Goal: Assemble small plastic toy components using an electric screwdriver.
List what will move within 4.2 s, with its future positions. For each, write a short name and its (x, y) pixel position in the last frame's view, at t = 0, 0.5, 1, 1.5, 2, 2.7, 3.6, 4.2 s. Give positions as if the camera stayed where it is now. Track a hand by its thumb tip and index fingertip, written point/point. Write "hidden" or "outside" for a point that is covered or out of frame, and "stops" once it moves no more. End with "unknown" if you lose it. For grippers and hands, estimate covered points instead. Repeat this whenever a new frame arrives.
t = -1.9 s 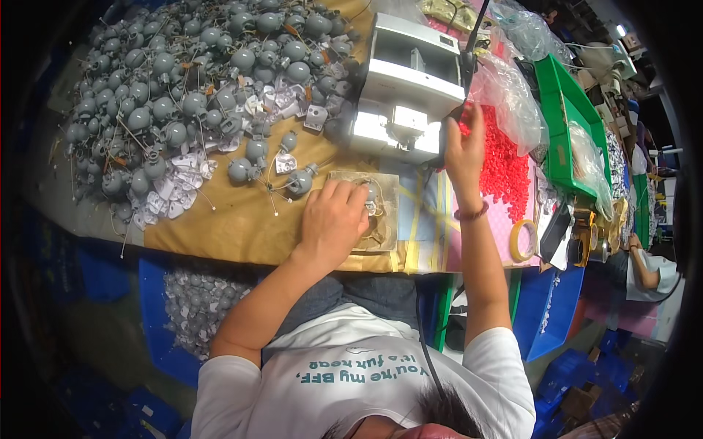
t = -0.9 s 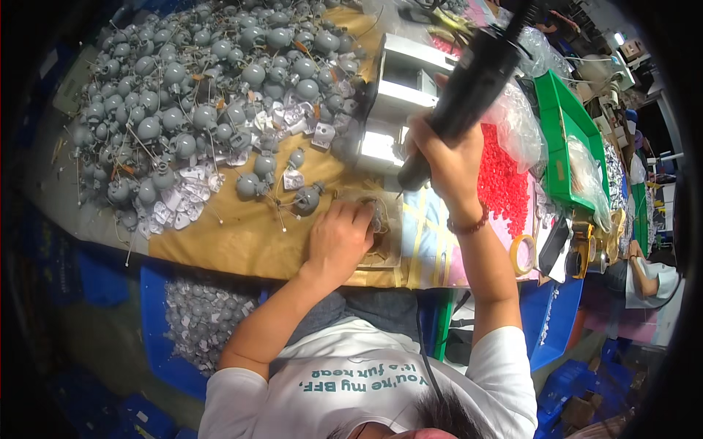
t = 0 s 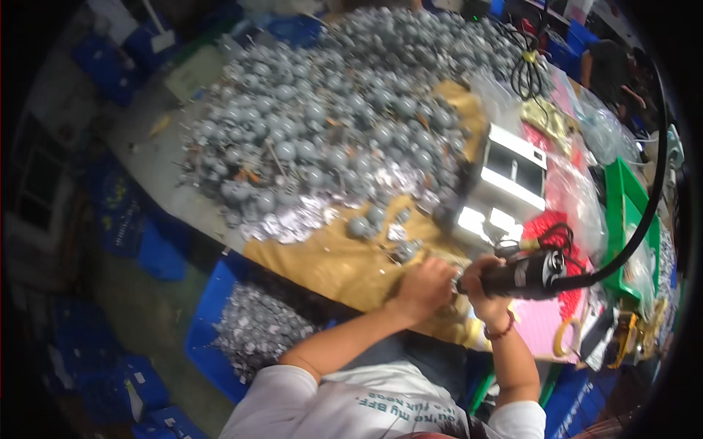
black electric screwdriver: (522, 277) (500, 273) (503, 275) (554, 242) (538, 234) (532, 227) stops
right hand: (452, 282)/(468, 264) (452, 285)/(457, 265) (455, 282)/(459, 266) (532, 245)/(544, 233) (534, 236)/(548, 223) (460, 277)/(459, 270) (483, 252)/(476, 255) (465, 267)/(461, 263)

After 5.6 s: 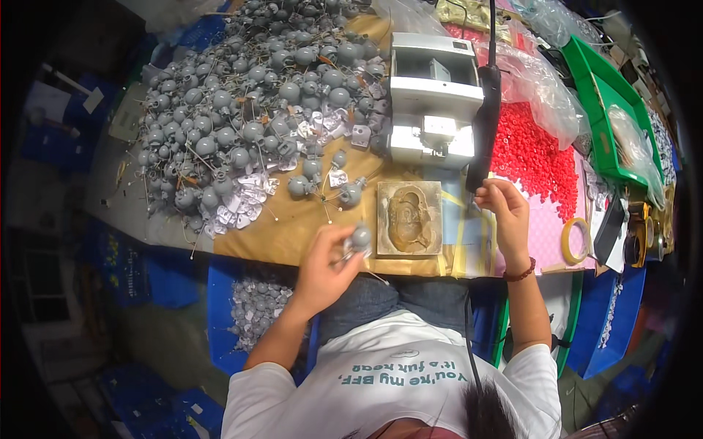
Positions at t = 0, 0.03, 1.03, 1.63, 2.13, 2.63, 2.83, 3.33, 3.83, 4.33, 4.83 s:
grey toy figure with white plate: (356, 241) (345, 253) hidden hidden hidden hidden hidden hidden hidden hidden hidden
grey round toy body with string: (350, 193) (350, 193) (350, 193) (350, 193) (343, 181) (348, 175) (357, 214) (392, 253) (389, 250) (374, 225) hidden
small white plastic plate: (338, 178) (338, 178) (394, 200) (409, 216) (409, 213) (411, 212) (410, 211) (408, 210) (409, 209) stops
left hand: (359, 254)/(352, 228) (343, 266)/(340, 240) (388, 208)/(386, 186) (405, 227)/(405, 202) (372, 207)/(349, 179) (365, 180)/(359, 159) (396, 214)/(390, 190) (413, 255)/(416, 238) (402, 258)/(405, 242) (387, 243)/(395, 223) (398, 235)/(410, 214)
right hand: (492, 189)/(483, 184) (495, 189)/(487, 184) (521, 162)/(516, 151) (421, 218)/(421, 209) (420, 225)/(414, 217) (423, 222)/(419, 205) (445, 203)/(451, 169) (435, 221)/(428, 209) (425, 232)/(412, 213) (426, 241)/(418, 221) (464, 228)/(452, 213)

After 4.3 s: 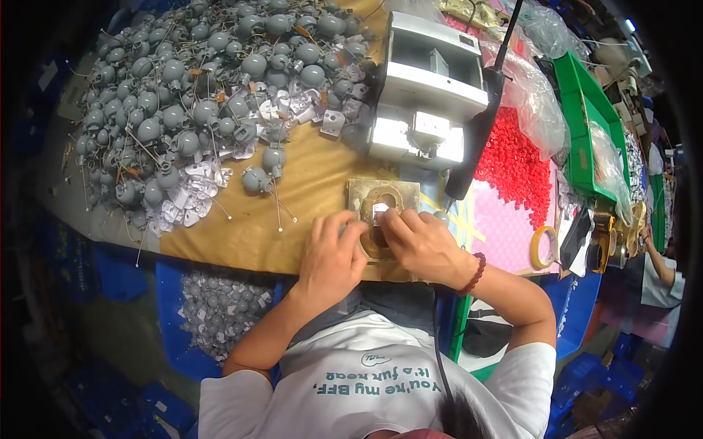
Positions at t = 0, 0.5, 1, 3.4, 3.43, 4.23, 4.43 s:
black electric screwdriver: (478, 132) (478, 132) (478, 132) (494, 103) (493, 112) (488, 190) (485, 203)
grey round toy body with string: (345, 232) hidden hidden (384, 210) stops
small white plastic plate: (380, 212) (385, 214) (386, 213) (392, 217) (392, 219) hidden hidden
left hand: (355, 249)/(366, 228) (366, 239)/(382, 217) (365, 240)/(380, 218) (379, 224)/(382, 202) stops
right hand: (398, 246)/(390, 225) (437, 233)/(428, 219) (435, 226)/(433, 207) (417, 122)/(435, 91) (413, 137)/(431, 103) (393, 205)/(410, 182) (393, 211)/(405, 209)

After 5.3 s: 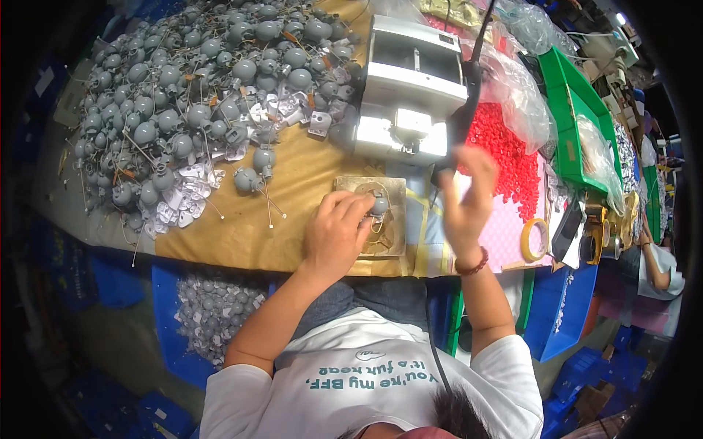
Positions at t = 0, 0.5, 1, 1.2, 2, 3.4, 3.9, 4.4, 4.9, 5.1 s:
grey round toy body with string: (372, 211) (377, 210) (368, 234) hidden hidden hidden hidden hidden hidden hidden
small white plastic plate: (319, 124) (319, 124) (319, 124) (319, 124) (322, 128) (369, 209) stops
grey round toy body with string: (247, 180) (247, 180) (247, 180) (247, 180) (247, 180) (237, 178) (294, 195) (345, 278) (351, 255) (351, 252)
left hand: (368, 223)/(371, 201) (369, 223)/(372, 201) (350, 251)/(354, 234) (253, 326)/(254, 310) (324, 147)/(328, 119) (270, 191)/(262, 170) (310, 213)/(322, 185) (345, 294)/(361, 274) (358, 257)/(360, 244) (360, 258)/(364, 248)
right hand: (437, 178)/(447, 155) (392, 172)/(384, 174) (401, 189)/(395, 182) (465, 183)/(466, 175) (474, 181)/(472, 172) (378, 223)/(375, 213) (402, 205)/(401, 184) (398, 233)/(386, 224) (391, 226)/(372, 212) (387, 231)/(373, 212)

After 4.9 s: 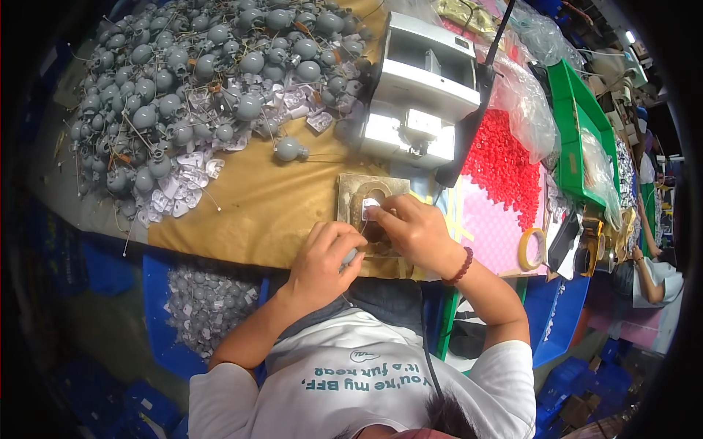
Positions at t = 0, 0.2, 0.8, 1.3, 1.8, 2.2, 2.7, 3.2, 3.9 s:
black electric screwdriver: (470, 124) (470, 124) (470, 124) (470, 124) (470, 124) (470, 124) (470, 124) (508, 125) (465, 91)
grey round toy body with string: (349, 256) (349, 252) (332, 232) (326, 214) (328, 210) hidden hidden hidden hidden
left hand: (355, 258)/(359, 245) (357, 259)/(362, 249) (338, 245)/(345, 237) (355, 237)/(372, 213) (353, 231)/(369, 213) (354, 232)/(366, 216) (370, 222)/(375, 198) stops
right hand: (390, 227)/(372, 212) (385, 233)/(372, 212) (385, 239)/(373, 213) (426, 233)/(419, 210) (423, 199)/(421, 177) (382, 210)/(387, 199) (372, 209)/(389, 178) (477, 137)/(515, 123) (406, 114)/(430, 89)

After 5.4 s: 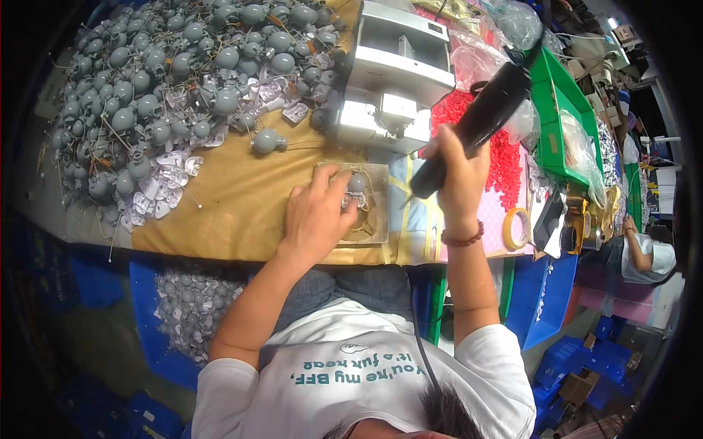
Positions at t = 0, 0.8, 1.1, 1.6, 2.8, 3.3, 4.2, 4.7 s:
black electric screwdriver: (475, 126) (445, 106) stops
grey round toy body with string: (350, 195) (357, 195) (263, 271) hidden hidden hidden hidden hidden
grey round toy body with string: hidden hidden hidden hidden hidden hidden (311, 143) (330, 234)
left hand: (349, 204)/(349, 175) (348, 209)/(352, 183) (258, 282)/(261, 258) (258, 315)/(259, 308) (354, 224)/(360, 211) (350, 210)/(354, 180) (284, 177)/(324, 116) (323, 238)/(347, 228)
right hand: (441, 132)/(448, 115) (381, 145)/(368, 148) (430, 163)/(415, 159) (464, 167)/(455, 163) (425, 181)/(426, 174) (359, 208)/(360, 200) (400, 194)/(409, 177) (359, 232)/(345, 202)

